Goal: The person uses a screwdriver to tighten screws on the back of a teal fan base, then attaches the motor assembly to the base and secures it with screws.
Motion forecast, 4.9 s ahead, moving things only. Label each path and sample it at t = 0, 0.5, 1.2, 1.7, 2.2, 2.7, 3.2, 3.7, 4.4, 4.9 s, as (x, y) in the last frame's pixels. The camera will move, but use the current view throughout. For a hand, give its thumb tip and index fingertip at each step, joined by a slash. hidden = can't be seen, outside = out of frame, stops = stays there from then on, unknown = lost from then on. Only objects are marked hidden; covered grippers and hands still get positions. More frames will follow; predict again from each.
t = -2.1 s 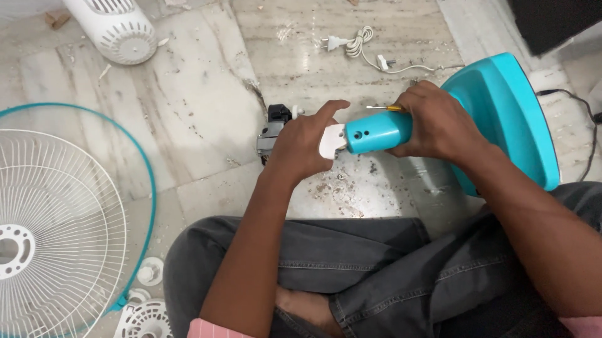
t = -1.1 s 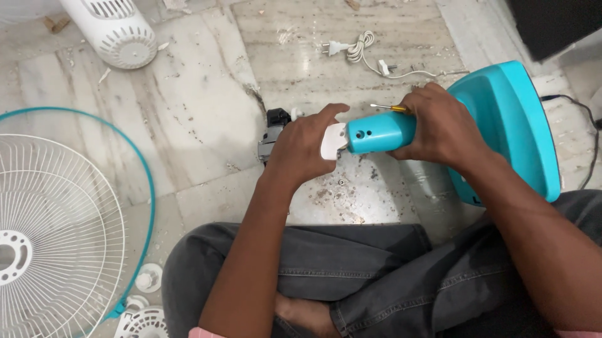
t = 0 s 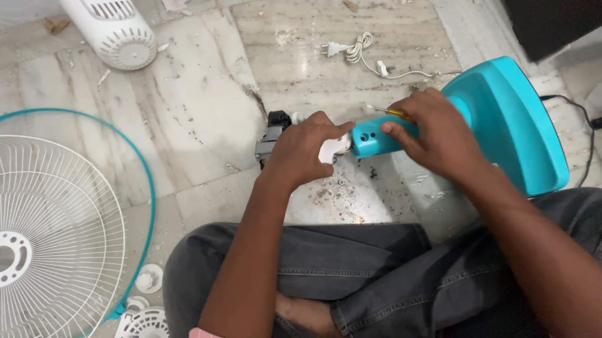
teal fan base with neck: (484, 127) (470, 133) (470, 133) (466, 137) (483, 128) (485, 128) (487, 126) (485, 127) (473, 133) (470, 130)
fan motor assembly with white bracket: (284, 142) (284, 143) (284, 146) (286, 146) (278, 146) (273, 152) (288, 156) stops
yellow-handled screwdriver: (394, 113) (359, 183) (390, 154) (373, 143) (395, 118) (398, 119) (403, 117) (400, 118) (380, 139) (381, 132)
left hand: (325, 171)/(355, 127) (324, 172)/(352, 130) (325, 172)/(344, 137) (327, 174)/(347, 140) (327, 163)/(346, 137) (324, 164)/(342, 138) (338, 180)/(360, 145) (343, 167)/(343, 129) (339, 174)/(353, 108) (345, 173)/(354, 117)
right hand: (382, 134)/(394, 116) (365, 184)/(369, 178) (399, 153)/(399, 155) (380, 167)/(376, 131) (398, 150)/(403, 120) (397, 149)/(399, 113) (400, 147)/(400, 107) (396, 150)/(394, 111) (388, 161)/(381, 129) (384, 158)/(380, 126)

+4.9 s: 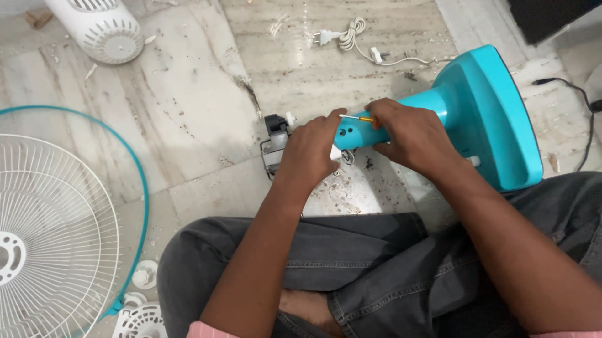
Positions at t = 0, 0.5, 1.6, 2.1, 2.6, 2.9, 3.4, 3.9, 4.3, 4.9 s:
yellow-handled screwdriver: (365, 119) (371, 114) (346, 179) (345, 193) stops
small metal screw: hidden hidden hidden hidden hidden (325, 183) (341, 156) (360, 123) (344, 136) (344, 135)
left hand: (339, 165)/(346, 108) (337, 166)/(336, 130) (337, 169)/(342, 110) (336, 167)/(344, 119) (335, 164)/(343, 121) (338, 162)/(346, 120) (335, 163)/(344, 114) (337, 165)/(347, 111) (339, 165)/(346, 111) (338, 160)/(345, 118)
right hand: (378, 148)/(372, 116) (365, 131)/(378, 134) (374, 180)/(359, 165) (383, 164)/(373, 161) (336, 185)/(344, 180) (333, 186)/(334, 178) (357, 208)/(344, 192) (357, 127)/(360, 120) (350, 144)/(345, 135) (383, 125)/(378, 119)

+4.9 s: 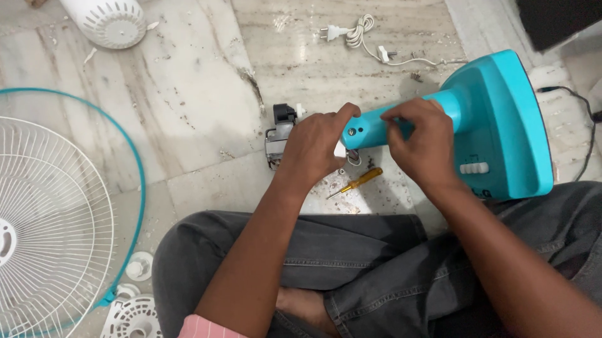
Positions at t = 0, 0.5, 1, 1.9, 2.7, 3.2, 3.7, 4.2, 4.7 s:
teal fan base with neck: (472, 121) (473, 122) (474, 121) (475, 117) (473, 115) (474, 111) (480, 102) (514, 91) (522, 69)
fan motor assembly with white bracket: (288, 138) (289, 142) (287, 140) (290, 135) (289, 137) (288, 139) (286, 148) (311, 176) (311, 175)
left hand: (344, 158)/(354, 115) (343, 160)/(350, 133) (338, 163)/(346, 134) (345, 155)/(352, 129) (344, 156)/(349, 131) (343, 156)/(348, 127) (339, 161)/(348, 137) (350, 183)/(350, 155) (357, 164)/(360, 150)
right hand: (392, 124)/(387, 118) (349, 177)/(348, 170) (356, 177)/(360, 172) (353, 144)/(351, 129) (349, 144)/(349, 128) (389, 151)/(380, 150) (408, 127)/(401, 103) (428, 116)/(407, 110) (413, 109)/(425, 109)

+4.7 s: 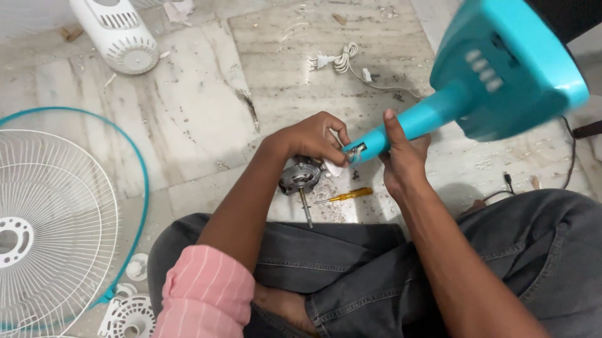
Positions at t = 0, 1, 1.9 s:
teal fan base with neck: (480, 80) (443, 98) (443, 98)
left hand: (342, 163)/(346, 151) (339, 177)/(333, 159) (340, 178)/(336, 155)
right hand: (388, 114)/(403, 116) (385, 158)/(372, 158) (354, 170)/(366, 168)

